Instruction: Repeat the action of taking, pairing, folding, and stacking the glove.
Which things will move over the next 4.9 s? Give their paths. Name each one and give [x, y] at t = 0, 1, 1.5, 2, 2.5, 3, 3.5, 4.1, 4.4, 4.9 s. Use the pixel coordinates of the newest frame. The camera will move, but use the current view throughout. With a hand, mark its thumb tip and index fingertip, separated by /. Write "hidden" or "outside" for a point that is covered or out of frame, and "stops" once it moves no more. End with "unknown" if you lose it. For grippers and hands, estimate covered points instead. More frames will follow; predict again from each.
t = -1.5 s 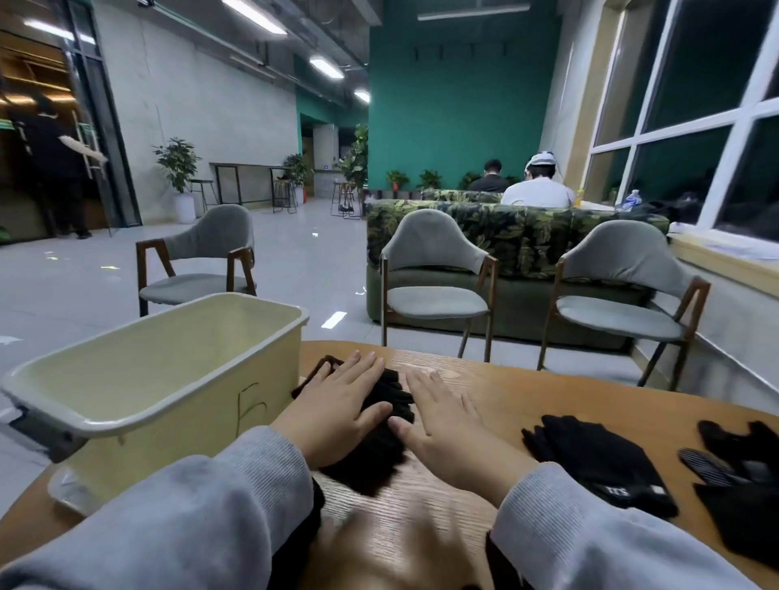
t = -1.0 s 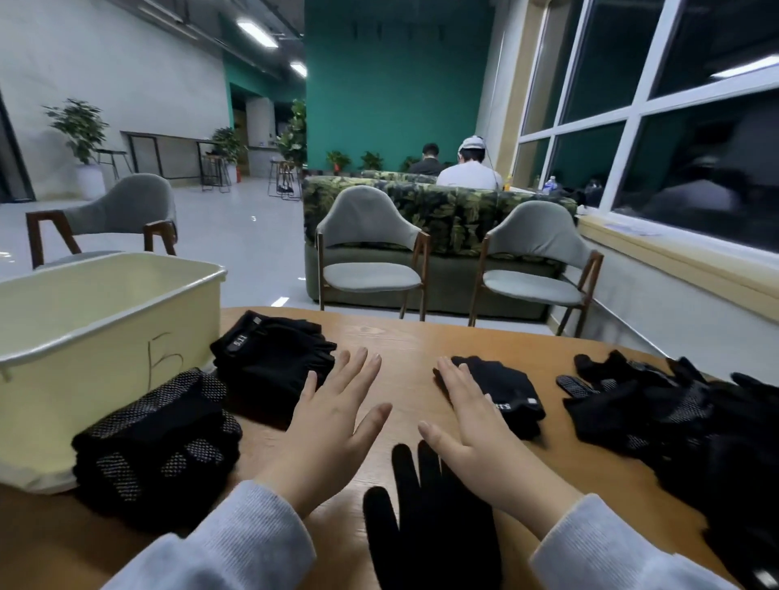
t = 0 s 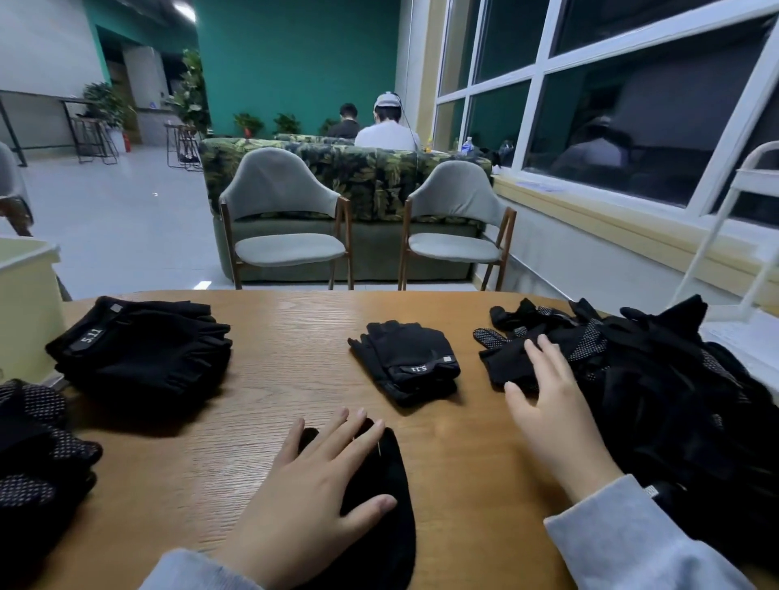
black dotted glove with white logo: [511, 359] [511, 352] [508, 371] [509, 381] [495, 395] [497, 400] [487, 408] [494, 447] [465, 443] [362, 437]
left hand: [392, 478]/[380, 447] [389, 512]/[396, 418] [392, 519]/[393, 418] [385, 519]/[394, 426] [390, 512]/[380, 426] [379, 496]/[378, 444] [424, 455]/[436, 394] [451, 429]/[477, 409] [428, 430]/[447, 415] [351, 494]/[338, 483]
right hand: [508, 380]/[524, 335] [499, 377]/[506, 348] [489, 377]/[503, 382] [530, 398]/[528, 331] [508, 432]/[493, 378] [491, 415]/[499, 417] [483, 418]/[480, 404] [475, 436]/[485, 412] [465, 424]/[468, 415] [386, 435]/[402, 425]

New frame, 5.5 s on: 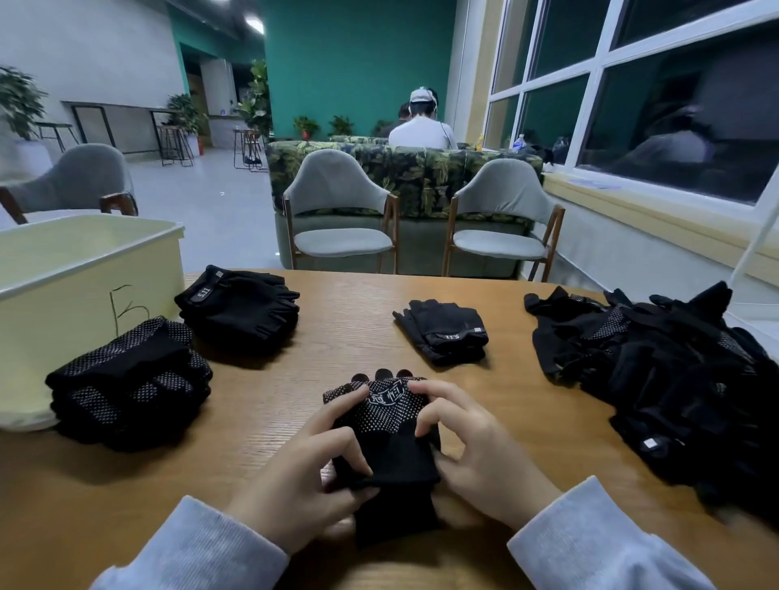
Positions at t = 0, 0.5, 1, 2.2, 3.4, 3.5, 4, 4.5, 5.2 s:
black dotted glove with white logo: [387, 428] [390, 452] [390, 452] [390, 442] [385, 446] stops
left hand: [374, 491]/[366, 477] [381, 562]/[380, 520] [378, 547]/[388, 529] [371, 394]/[395, 360] [386, 393]/[395, 368] [385, 393]/[392, 377] [386, 391]/[388, 388] [382, 376]/[378, 380] [377, 387]/[373, 354]
right hand: [421, 441]/[415, 432] [432, 477]/[413, 474] [439, 476]/[402, 483] [409, 396]/[392, 381] [398, 377]/[386, 362] [406, 375]/[390, 364] [384, 381]/[384, 377] [380, 383]/[382, 374] [392, 370]/[384, 357]

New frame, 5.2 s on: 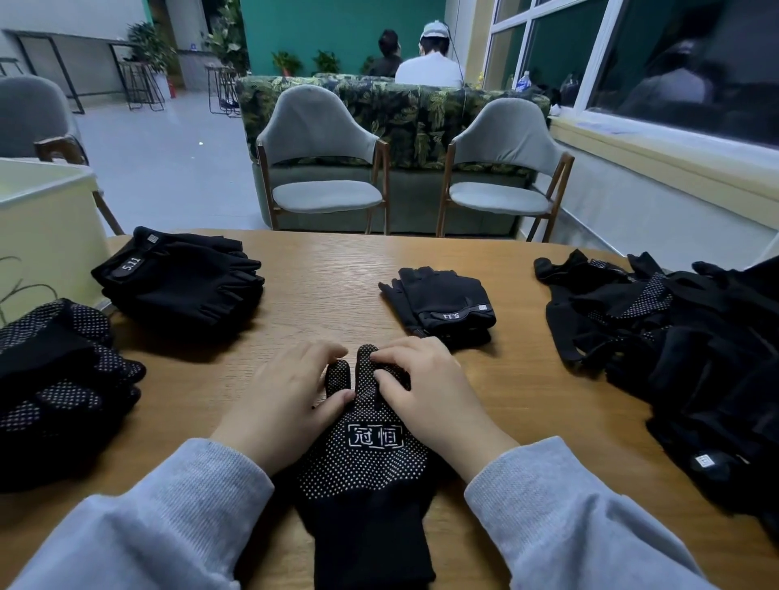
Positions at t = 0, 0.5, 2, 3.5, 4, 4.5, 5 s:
black dotted glove with white logo: [368, 465] [367, 469] [367, 473] [368, 480] [376, 431] [374, 409] [366, 414]
left hand: [356, 385]/[351, 343] [313, 423]/[312, 416] [306, 430]/[325, 409] [327, 539]/[299, 519] [335, 494]/[352, 450] [311, 416]/[342, 407] [323, 441]/[324, 443]
right hand: [375, 364]/[365, 346] [418, 379]/[415, 365] [429, 453]/[407, 449] [421, 544]/[394, 487] [411, 478]/[391, 421] [394, 438]/[391, 387] [399, 426]/[401, 410]

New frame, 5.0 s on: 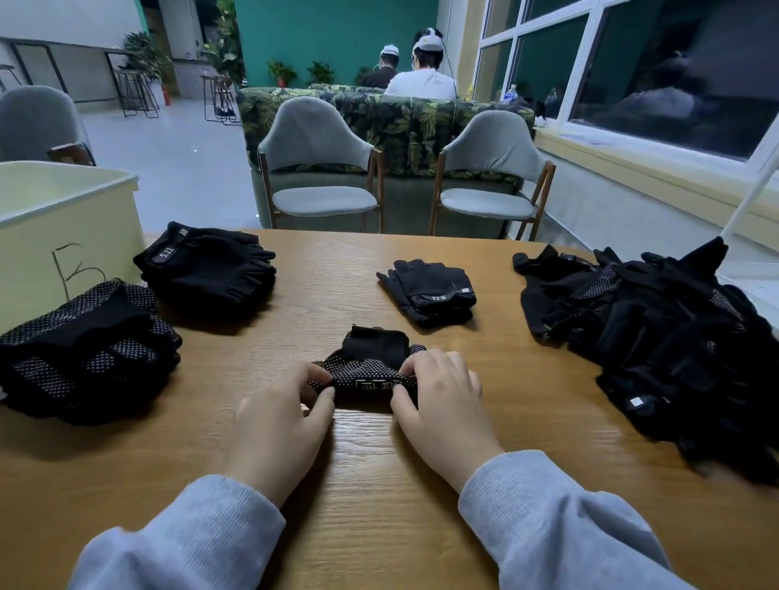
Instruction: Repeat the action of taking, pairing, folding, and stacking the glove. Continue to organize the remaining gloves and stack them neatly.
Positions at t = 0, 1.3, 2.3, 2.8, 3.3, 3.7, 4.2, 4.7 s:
black full-finger knit glove: hidden [217, 466] [127, 385] hidden hidden hidden hidden hidden
black dotted glove with white logo: [369, 366] [237, 416] [120, 337] [78, 296] [107, 313] [120, 321] [103, 325] [103, 325]
left hand: [335, 386]/[336, 386] [209, 400]/[215, 406] [62, 358]/[95, 305] [32, 310]/[43, 260] [99, 291]/[109, 266] [116, 300]/[114, 268] [212, 324]/[181, 266] [370, 344]/[330, 291]
right hand: [395, 376]/[397, 365] [233, 382]/[244, 304] [174, 326]/[176, 281] [75, 287]/[99, 246] [99, 314]/[108, 286] [139, 333]/[144, 283] [237, 362]/[263, 274] [385, 355]/[431, 281]

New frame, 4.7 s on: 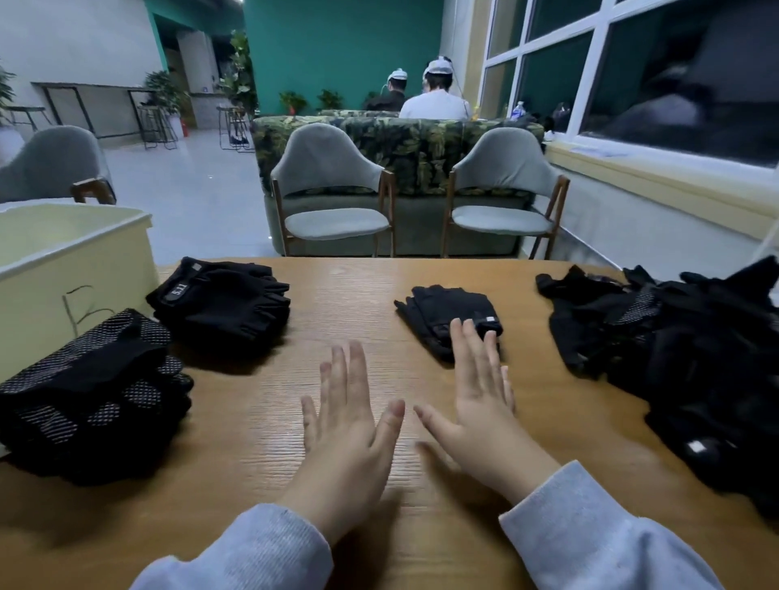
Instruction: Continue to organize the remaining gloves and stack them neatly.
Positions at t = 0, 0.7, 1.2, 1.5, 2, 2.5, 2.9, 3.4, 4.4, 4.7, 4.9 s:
black knit glove with dotted palm: [578, 335] [578, 335] [575, 327] [575, 326] [552, 336] [559, 376] [530, 388] [483, 403] [422, 445] [425, 464] [428, 464]
left hand: [394, 388]/[349, 331] [440, 392]/[407, 330] [434, 389]/[415, 336] [438, 393]/[418, 338] [440, 402]/[422, 344] [444, 395]/[421, 343] [450, 418]/[442, 360] [422, 433]/[455, 419] [382, 486]/[405, 472] [373, 487]/[421, 482] [392, 459]/[420, 451]
right hand: [410, 397]/[457, 316] [511, 361]/[532, 328] [526, 341]/[536, 336] [541, 335]/[553, 346] [564, 339]/[550, 334] [539, 391]/[545, 370] [516, 396]/[497, 390] [489, 428]/[463, 421] [472, 441]/[448, 435] [478, 451]/[448, 450] [483, 442]/[446, 447]

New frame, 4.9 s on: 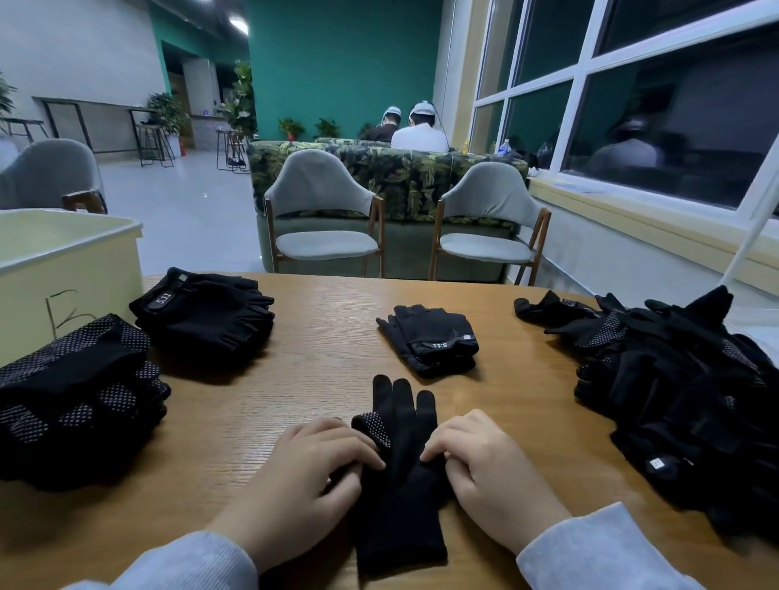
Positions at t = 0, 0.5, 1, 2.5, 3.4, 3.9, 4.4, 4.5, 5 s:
bunched black fingerless gloves: [627, 387] [627, 387] [627, 387] [638, 404] [583, 423] [567, 396] [546, 410] [545, 417] [528, 416]
left hand: [363, 468]/[391, 462] [401, 448]/[418, 421] [442, 521]/[463, 445] [441, 530]/[463, 462] [436, 527]/[453, 459] [433, 518]/[447, 463] [521, 460]/[548, 413] [522, 453]/[551, 409] [468, 392]/[493, 353]
right hand: [454, 455]/[418, 460] [455, 451]/[423, 457] [494, 437]/[466, 431] [593, 435]/[591, 404] [585, 440]/[581, 414] [604, 436]/[592, 432] [570, 453]/[558, 450] [565, 454]/[553, 453] [534, 451]/[558, 408]

